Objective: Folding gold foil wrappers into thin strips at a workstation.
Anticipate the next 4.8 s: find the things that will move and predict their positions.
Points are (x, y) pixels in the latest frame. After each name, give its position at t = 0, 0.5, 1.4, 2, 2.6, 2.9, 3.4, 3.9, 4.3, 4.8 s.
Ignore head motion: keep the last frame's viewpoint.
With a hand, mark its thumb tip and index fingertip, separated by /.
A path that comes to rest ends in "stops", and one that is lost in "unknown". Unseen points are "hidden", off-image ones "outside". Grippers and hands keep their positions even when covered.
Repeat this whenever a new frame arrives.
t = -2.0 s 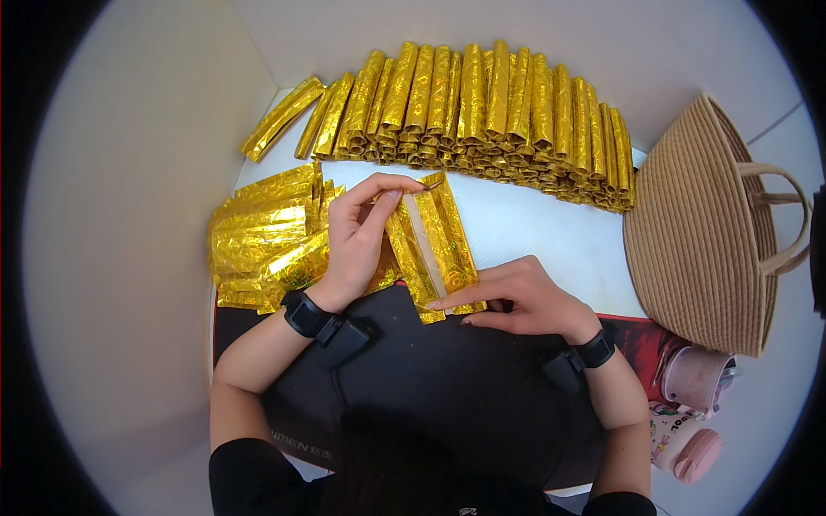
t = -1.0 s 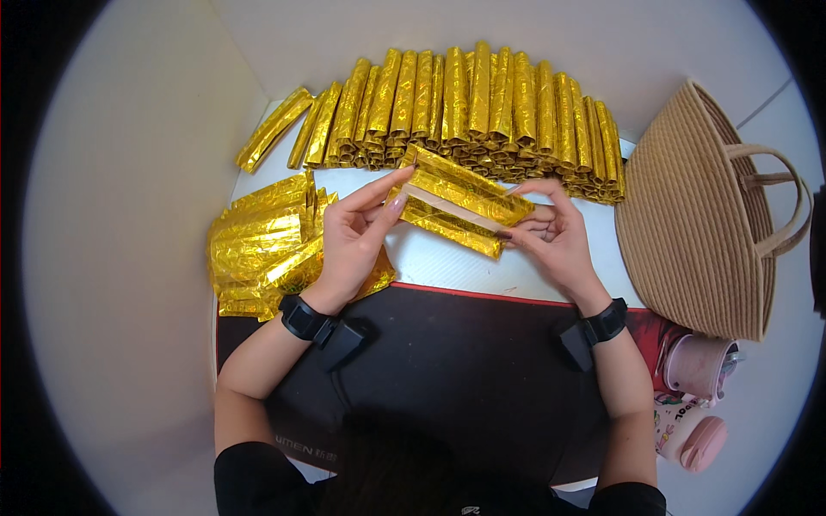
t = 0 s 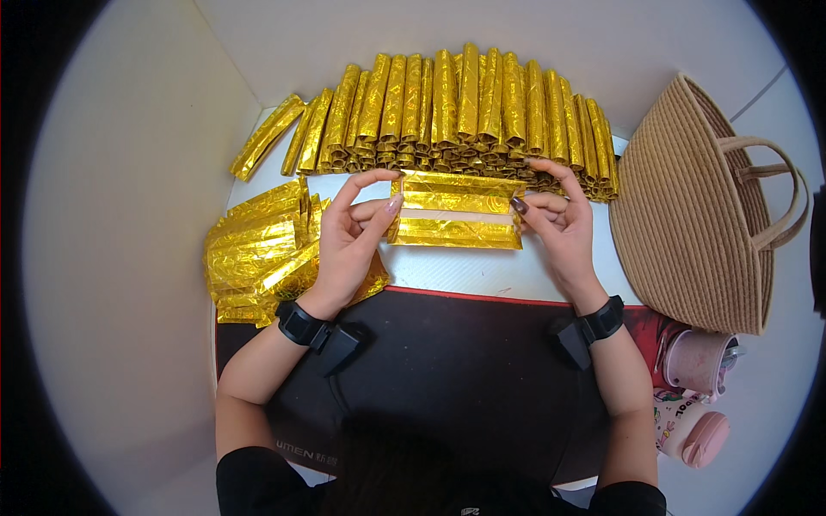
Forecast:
gold foil wrapper: (457, 212) (454, 227) (451, 227) (459, 232) (459, 228) (453, 234) (445, 246) (449, 227) (426, 300) (421, 296)
left hand: (396, 207)/(396, 172) (390, 211)/(398, 196) (405, 213)/(410, 192) (408, 231)/(413, 216) (422, 234)/(429, 213) (425, 250)/(437, 224) (435, 264)/(444, 235) (434, 232)/(449, 212) (441, 291)/(458, 269) (430, 274)/(456, 264)
right hand: (523, 207)/(519, 179) (523, 220)/(512, 212) (516, 225)/(508, 210) (520, 229)/(512, 215) (509, 228)/(503, 211) (506, 237)/(499, 224) (495, 246)/(489, 235) (499, 252)/(518, 205) (474, 274)/(476, 267) (476, 260)/(462, 247)

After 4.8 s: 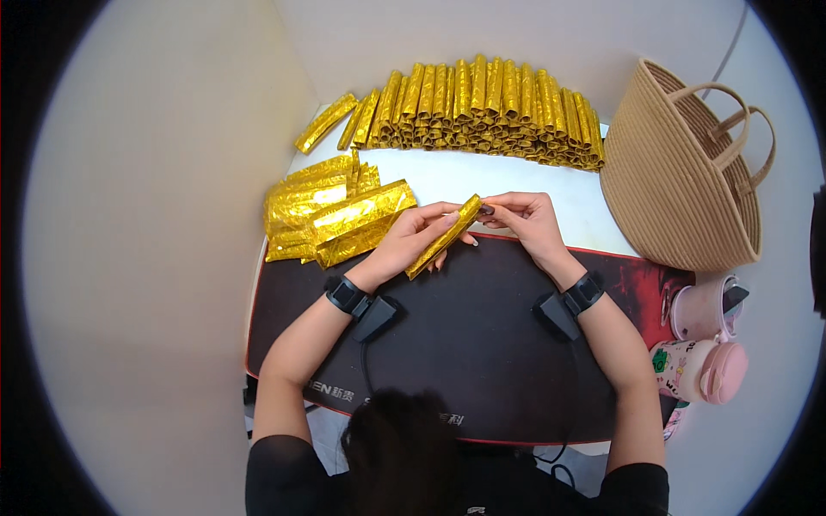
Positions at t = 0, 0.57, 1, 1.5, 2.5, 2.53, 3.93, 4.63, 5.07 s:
gold foil wrapper: (444, 237) (448, 237) (446, 242) (450, 244) (457, 212) (457, 212) (459, 237) (450, 257) (454, 253)
left hand: (451, 211)/(472, 213) (455, 218)/(473, 223) (458, 222)/(474, 233) (461, 228)/(468, 233) (450, 216)/(453, 204) (450, 217)/(453, 205) (470, 233)/(473, 210) (474, 277)/(476, 244) (472, 269)/(477, 261)
right hand: (488, 209)/(477, 200) (489, 207)/(479, 202) (488, 210)/(478, 207) (481, 213)/(475, 210) (498, 194)/(493, 189) (498, 194)/(494, 187) (475, 222)/(464, 203) (482, 241)/(469, 237) (486, 238)/(471, 235)

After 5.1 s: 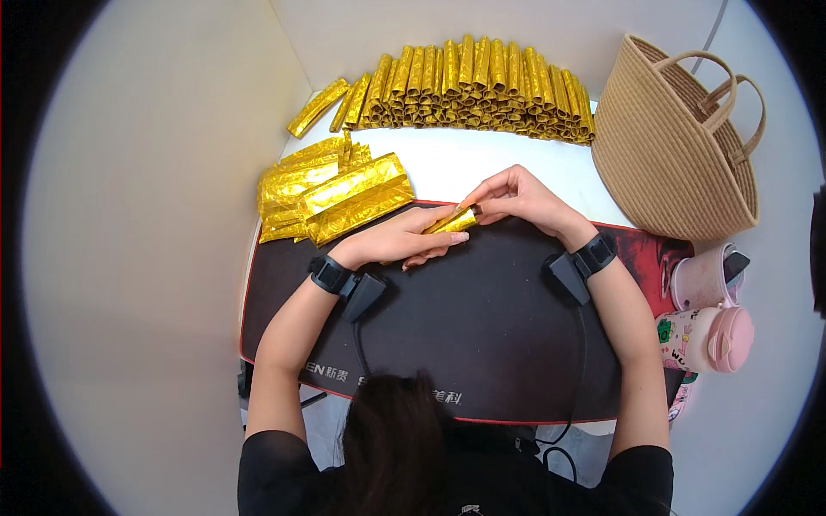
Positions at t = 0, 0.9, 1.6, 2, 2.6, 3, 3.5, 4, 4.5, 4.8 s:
gold foil wrapper: (447, 224) (437, 216) (444, 205) (430, 218) (431, 225) (434, 232) (429, 236) (442, 219) (437, 225) (436, 225)
left hand: (465, 238)/(470, 232) (455, 221)/(458, 230) (454, 211)/(466, 219) (444, 199)/(466, 215) (443, 206)/(468, 228) (451, 217)/(468, 239) (450, 219)/(467, 241) (451, 213)/(463, 231) (444, 211)/(459, 239) (443, 212)/(453, 244)
right hand: (479, 208)/(463, 206) (470, 206)/(470, 193) (474, 208)/(472, 195) (476, 188)/(461, 173) (477, 204)/(462, 195) (474, 219)/(465, 207) (474, 219)/(465, 211) (478, 207)/(468, 202) (475, 208)/(462, 201) (475, 208)/(465, 207)

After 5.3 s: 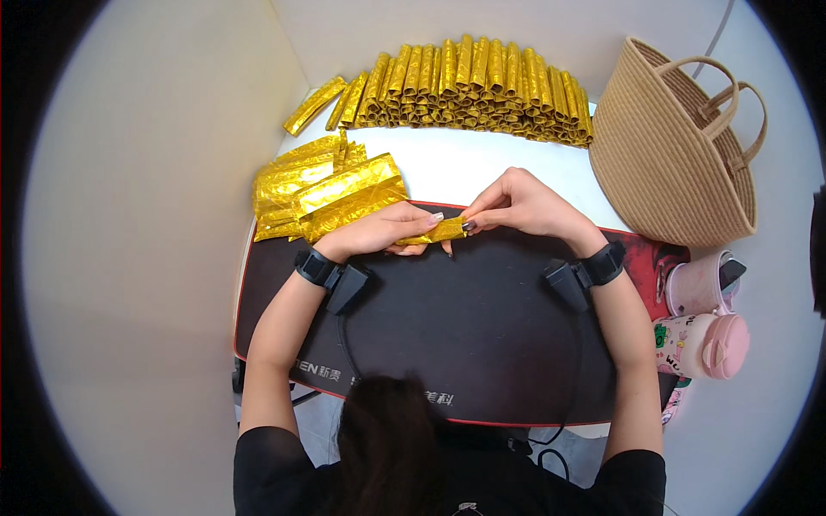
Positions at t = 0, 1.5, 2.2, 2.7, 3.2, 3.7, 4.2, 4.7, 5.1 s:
gold foil wrapper: (434, 232) (457, 202) (520, 66) (511, 60) stops
left hand: (442, 218)/(447, 251) (435, 186)/(460, 223) (437, 182)/(466, 219) (439, 187)/(463, 220) (434, 188)/(453, 217) (410, 174)/(421, 199) (401, 169)/(407, 192) (401, 174)/(406, 199) (403, 176)/(409, 201)
right hand: (475, 221)/(463, 215) (521, 181)/(515, 178) (545, 91)/(549, 87) (549, 99)/(550, 90) (606, 195)/(608, 149) (710, 328)/(742, 307) (697, 333)/(728, 322) (662, 369)/(722, 364) (667, 364)/(734, 350)

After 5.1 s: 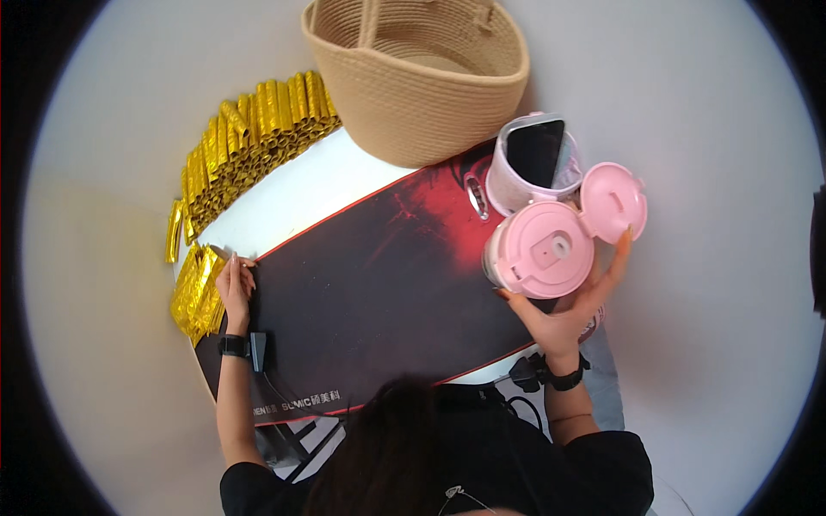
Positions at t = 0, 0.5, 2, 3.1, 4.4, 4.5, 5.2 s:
cartoon-print bottle with pink flip lid: (534, 253) (492, 288) (321, 359) stops
gold foil wrapper: (204, 292) (204, 292) (306, 235) (313, 240) (310, 272) (313, 270) (313, 284)
left hand: (233, 255)/(252, 265) (244, 266)/(265, 274) (270, 235)/(280, 231) (264, 231)/(273, 229) (277, 241)/(280, 224) (275, 241)/(278, 224) (275, 244)/(271, 246)
right hand: (497, 291)/(603, 228) (483, 310)/(609, 250) (311, 230)/(306, 175) (310, 227)/(302, 190) (298, 242)/(292, 220) (298, 235)/(293, 217) (304, 238)/(293, 241)

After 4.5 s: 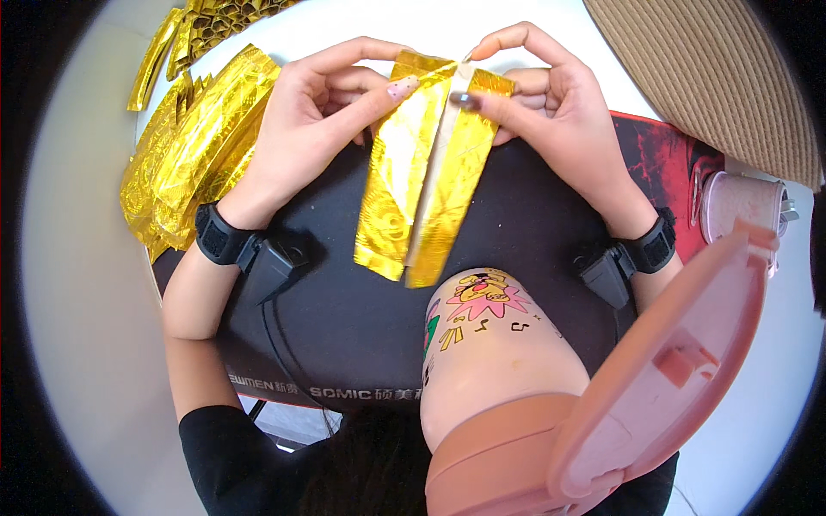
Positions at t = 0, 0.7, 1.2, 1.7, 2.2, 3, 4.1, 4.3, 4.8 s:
gold foil wrapper: (429, 168) (427, 193) (388, 133) (396, 120) (401, 123) (426, 107) (439, 66) (447, 48) (447, 42)
left hand: (405, 92)/(412, 60) (407, 98)/(390, 98) (362, 42)/(360, 8) (348, 32)/(369, 30) (351, 39)/(363, 44) (355, 39)/(382, 18) (354, 38)/(372, 3) (363, 54)/(365, 3) (359, 51)/(358, 1)
right hand: (476, 104)/(472, 64) (488, 116)/(459, 109) (463, 197)/(391, 155) (469, 203)/(420, 187) (483, 206)/(444, 201) (506, 202)/(462, 171) (503, 130)/(478, 91) (530, 81)/(558, 29) (534, 77)/(536, 28)

